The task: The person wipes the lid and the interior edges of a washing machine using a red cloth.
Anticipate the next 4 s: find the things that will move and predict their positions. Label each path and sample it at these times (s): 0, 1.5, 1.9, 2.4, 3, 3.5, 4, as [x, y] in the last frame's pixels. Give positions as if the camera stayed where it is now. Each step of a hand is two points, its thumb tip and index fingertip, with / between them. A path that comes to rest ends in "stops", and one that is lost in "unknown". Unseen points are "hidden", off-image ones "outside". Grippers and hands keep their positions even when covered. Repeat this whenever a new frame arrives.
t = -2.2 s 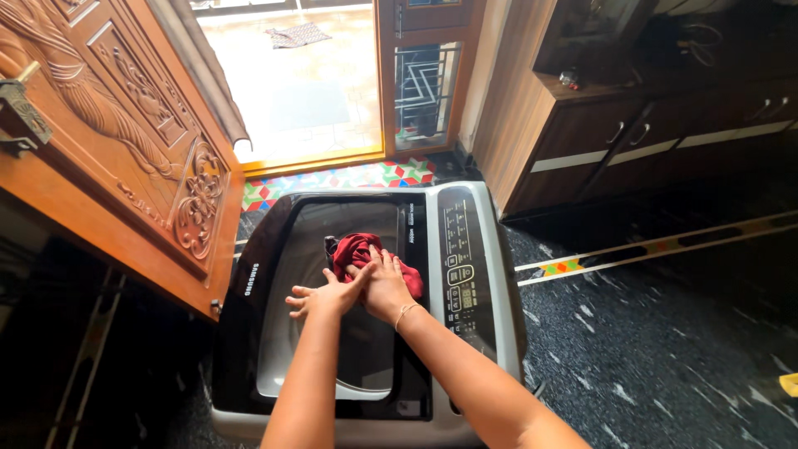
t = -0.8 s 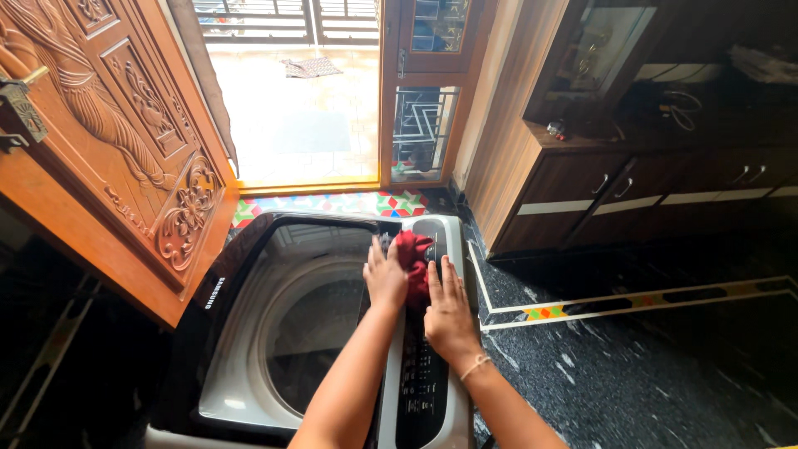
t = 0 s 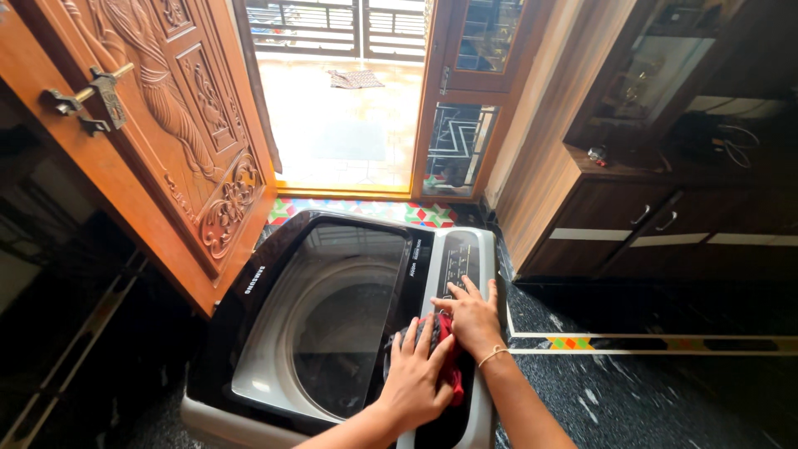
red cloth: [440, 352] [367, 280] [371, 274] [291, 296] [385, 264] [286, 288] [281, 340]
left hand: [447, 387]/[448, 337] [308, 314]/[312, 295] [271, 304]/[256, 278] [266, 298]/[258, 280] [269, 297]/[259, 279] [269, 293]/[260, 280] [265, 289]/[257, 277]
right hand: [449, 312]/[431, 300] [343, 293]/[360, 265] [347, 285]/[367, 252] [276, 325]/[274, 282] [363, 273]/[377, 242] [266, 309]/[268, 270] [268, 379]/[262, 340]

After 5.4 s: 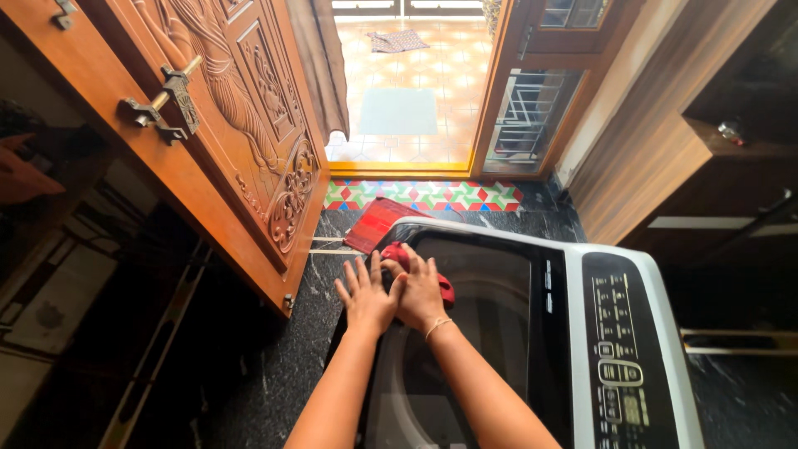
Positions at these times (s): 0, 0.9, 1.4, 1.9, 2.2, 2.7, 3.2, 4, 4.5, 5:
red cloth: [409, 269] [521, 275] [525, 321] [430, 341] [426, 328] [436, 262] [498, 242] [438, 314] [514, 308] [470, 325]
left hand: [404, 277]/[371, 252] [525, 287]/[491, 252] [521, 340]/[488, 299] [424, 364]/[395, 322] [422, 349]/[392, 309] [431, 278]/[401, 250] [429, 283]/[427, 254] [404, 331]/[413, 312] [381, 358]/[392, 349] [392, 367]/[394, 350]
right hand: [385, 287]/[384, 262] [500, 295]/[505, 263] [487, 342]/[503, 302] [394, 375]/[399, 329] [392, 370]/[399, 316] [404, 296]/[409, 252] [471, 265]/[490, 226] [410, 336]/[426, 298] [485, 326]/[509, 290] [441, 338]/[451, 302]

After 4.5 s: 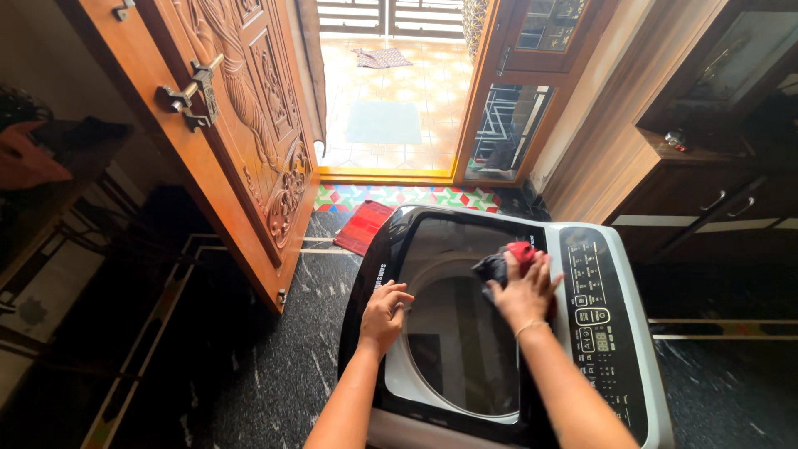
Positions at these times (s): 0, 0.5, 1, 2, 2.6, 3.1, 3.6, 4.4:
red cloth: [511, 266] [473, 282] [471, 301] [436, 303] [490, 342] [581, 374] [637, 321] [598, 231]
left hand: [399, 306]/[409, 299] [410, 309]/[412, 296] [415, 302]/[415, 293] [421, 299]/[412, 276] [460, 324]/[428, 291] [493, 338]/[467, 314] [571, 335]/[538, 303] [578, 302]/[546, 274]
right hand: [486, 283]/[507, 250] [448, 294]/[457, 262] [453, 329]/[462, 291] [409, 328]/[416, 295] [465, 372]/[463, 339] [573, 410]/[551, 379] [629, 357]/[629, 322] [592, 262]/[591, 228]

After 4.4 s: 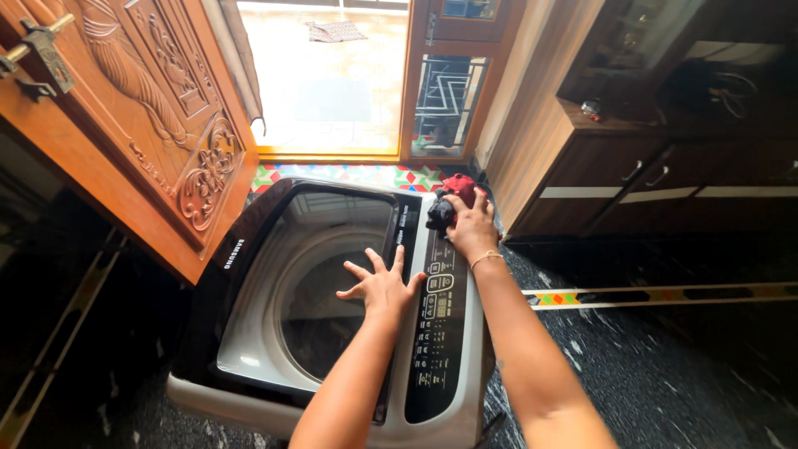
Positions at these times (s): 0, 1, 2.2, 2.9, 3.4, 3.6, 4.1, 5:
red cloth: [453, 201] [435, 248] [360, 331] [283, 318] [283, 265] [307, 243] [352, 227] [271, 276]
left hand: [422, 272]/[398, 246] [410, 290]/[399, 248] [367, 349]/[364, 328] [274, 344]/[260, 307] [269, 306]/[258, 276] [264, 300]/[261, 272] [246, 293]/[246, 276] [233, 280]/[240, 260]
right hand: [448, 233]/[446, 198] [420, 295]/[404, 256] [367, 344]/[368, 314] [262, 385]/[259, 335] [260, 313]/[266, 280] [296, 284]/[297, 252] [335, 242]/[339, 235] [249, 307]/[248, 287]

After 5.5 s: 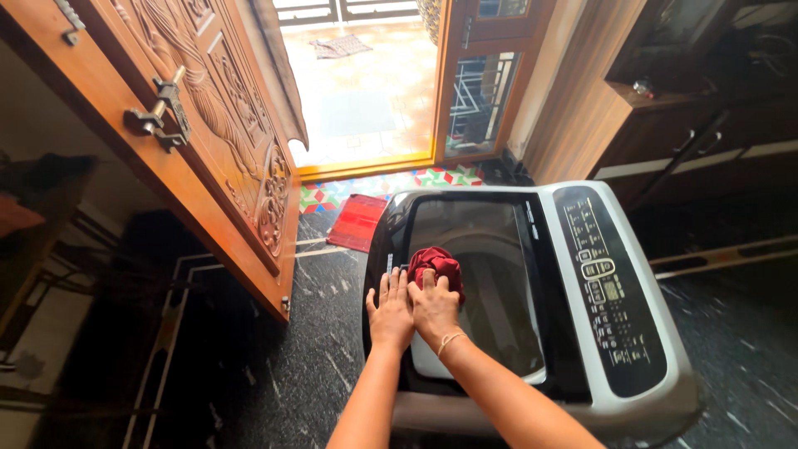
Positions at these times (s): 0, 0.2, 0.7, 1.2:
red cloth: [434, 272] [435, 262] [470, 234] [486, 244]
left hand: [408, 296]/[400, 270] [407, 291]/[403, 262] [442, 264]/[439, 248] [479, 281]/[475, 261]
right hand: [414, 298]/[413, 288] [420, 287]/[415, 279] [474, 262]/[460, 248] [498, 266]/[479, 259]

